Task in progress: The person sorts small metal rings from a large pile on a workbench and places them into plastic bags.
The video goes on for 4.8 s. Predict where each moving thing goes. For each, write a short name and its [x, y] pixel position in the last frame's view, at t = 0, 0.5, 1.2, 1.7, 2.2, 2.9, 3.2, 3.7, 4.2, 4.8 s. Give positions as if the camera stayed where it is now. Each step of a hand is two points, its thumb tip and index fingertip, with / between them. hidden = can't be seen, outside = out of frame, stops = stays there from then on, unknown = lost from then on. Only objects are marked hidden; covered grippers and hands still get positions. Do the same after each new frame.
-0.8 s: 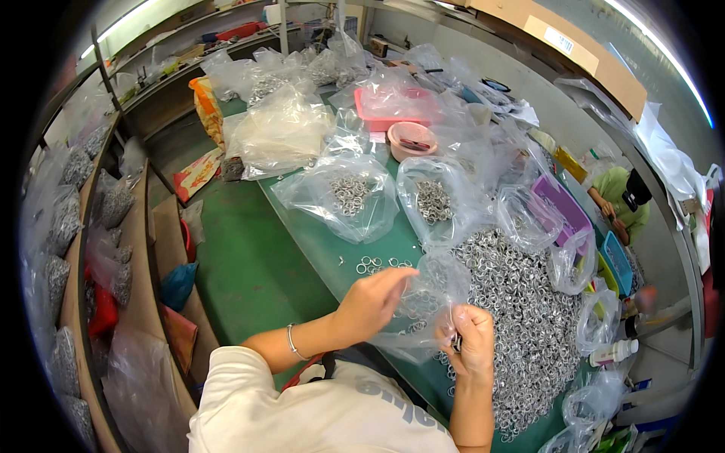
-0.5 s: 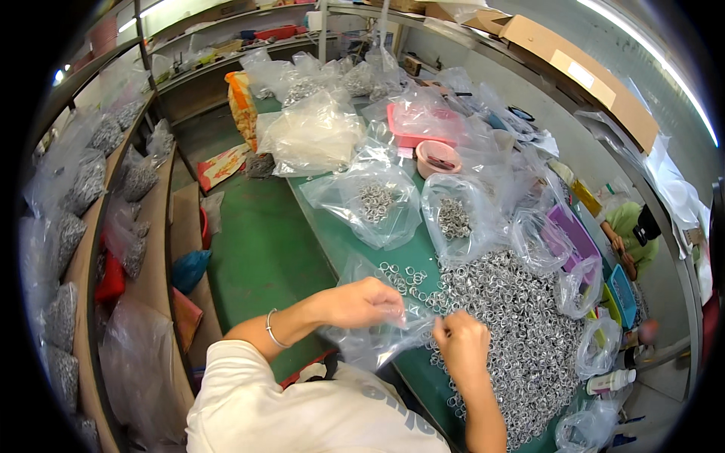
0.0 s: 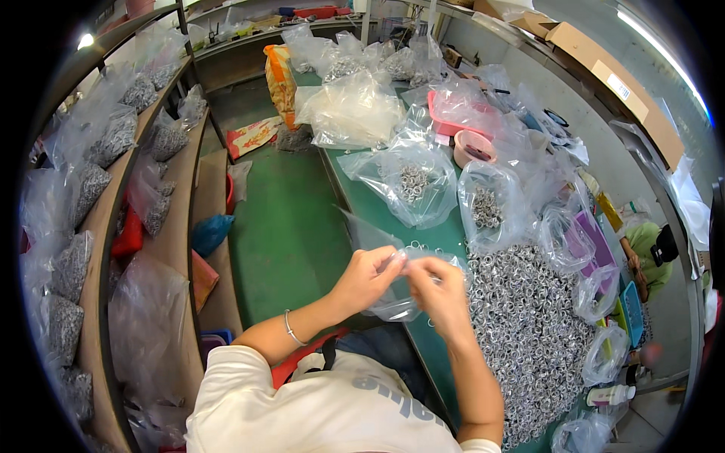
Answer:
empty clear plastic bag: [397, 277] [400, 249] [363, 254] [331, 214] [376, 159] [405, 171] [391, 171] [404, 175] [393, 183] [393, 183]
wide clear plastic bag with metal rings: [409, 183] [409, 183] [409, 183] [414, 182] [447, 179] stops
left hand: [401, 255]/[394, 268] [379, 211]/[381, 229] [320, 239]/[329, 238] [291, 195]/[293, 201] [336, 138]/[341, 141] [384, 159]/[382, 131] [376, 172]/[377, 149] [378, 178]/[383, 143] [403, 258]/[416, 243] [408, 281]/[423, 270]
right hand: [418, 267]/[413, 275] [396, 242]/[398, 230] [402, 261]/[391, 254] [366, 192]/[357, 174] [413, 169]/[411, 156] [431, 183]/[427, 182] [406, 185]/[417, 172] [390, 195]/[388, 185] [458, 301]/[460, 291] [430, 302]/[435, 295]

